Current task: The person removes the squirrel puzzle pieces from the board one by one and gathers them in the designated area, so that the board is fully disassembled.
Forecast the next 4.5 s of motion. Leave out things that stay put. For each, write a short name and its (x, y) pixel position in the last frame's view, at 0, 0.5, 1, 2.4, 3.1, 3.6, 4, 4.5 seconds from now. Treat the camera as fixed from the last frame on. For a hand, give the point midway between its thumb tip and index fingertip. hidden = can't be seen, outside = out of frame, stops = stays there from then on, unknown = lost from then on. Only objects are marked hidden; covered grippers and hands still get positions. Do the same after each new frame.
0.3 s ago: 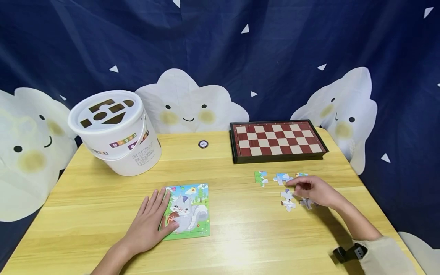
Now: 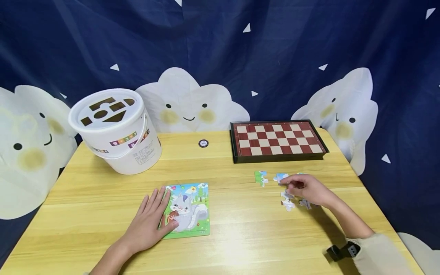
green tree and squirrel cheek puzzle piece: hidden hidden (167, 204) (166, 204) (166, 204) (167, 204) (172, 199) (208, 190)
left hand: (172, 208) (172, 208) (162, 205) (161, 209) stops
right hand: (284, 187) (252, 186) (212, 189) (169, 203) (168, 206) (168, 204) (174, 197) (208, 186)

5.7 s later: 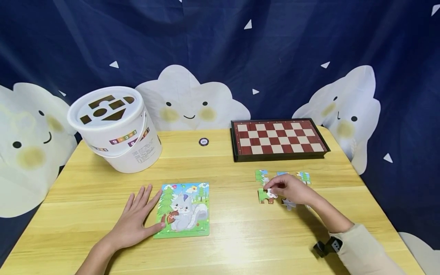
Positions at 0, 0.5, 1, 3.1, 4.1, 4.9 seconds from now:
grass and tail corner puzzle piece: (199, 222) (199, 222) (199, 222) (199, 223) (199, 220) (243, 203)
right hand: (268, 191) (267, 190) (250, 186) (195, 214) (196, 212) (241, 195)

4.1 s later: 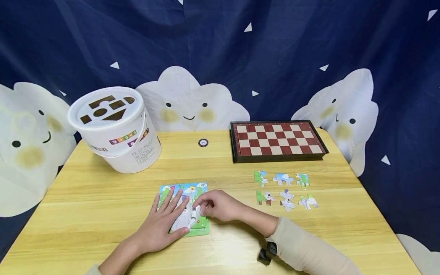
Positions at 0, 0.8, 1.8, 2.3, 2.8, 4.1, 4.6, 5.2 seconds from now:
grass and tail corner puzzle piece: (198, 221) (242, 203) (311, 224) (320, 225) stops
right hand: (195, 213) (240, 196) (310, 217) (318, 219) (315, 215) (216, 211) (189, 216) (183, 221)

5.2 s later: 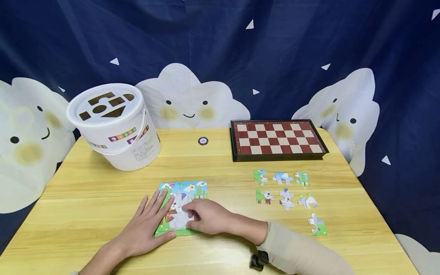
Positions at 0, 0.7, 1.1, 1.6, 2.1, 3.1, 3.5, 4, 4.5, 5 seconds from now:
gray squirrel body puzzle piece: (179, 222) (179, 222) (179, 222) (180, 222) (179, 222) (216, 216) (249, 210) (287, 218) (295, 222) (294, 223)
right hand: (182, 220) (184, 223) (184, 221) (184, 222) (183, 222) (219, 214) (254, 208) (292, 216) (301, 220) (298, 218)

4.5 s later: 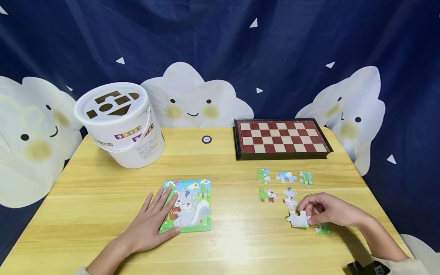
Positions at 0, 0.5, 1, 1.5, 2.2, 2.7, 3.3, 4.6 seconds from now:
left hand: (177, 212) (177, 213) (178, 213) (174, 211) (163, 211) unknown
right hand: (304, 218) (301, 217) (284, 202) (254, 198) (201, 197) (183, 204) (173, 215) (168, 215)

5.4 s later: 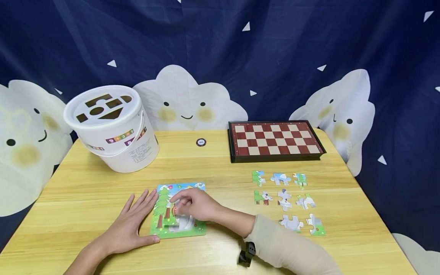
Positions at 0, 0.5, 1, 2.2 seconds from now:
acorn and tree trunk corner puzzle piece: (171, 215) (198, 208) (235, 211) (265, 221)
right hand: (171, 209) (197, 203) (235, 203) (264, 213)

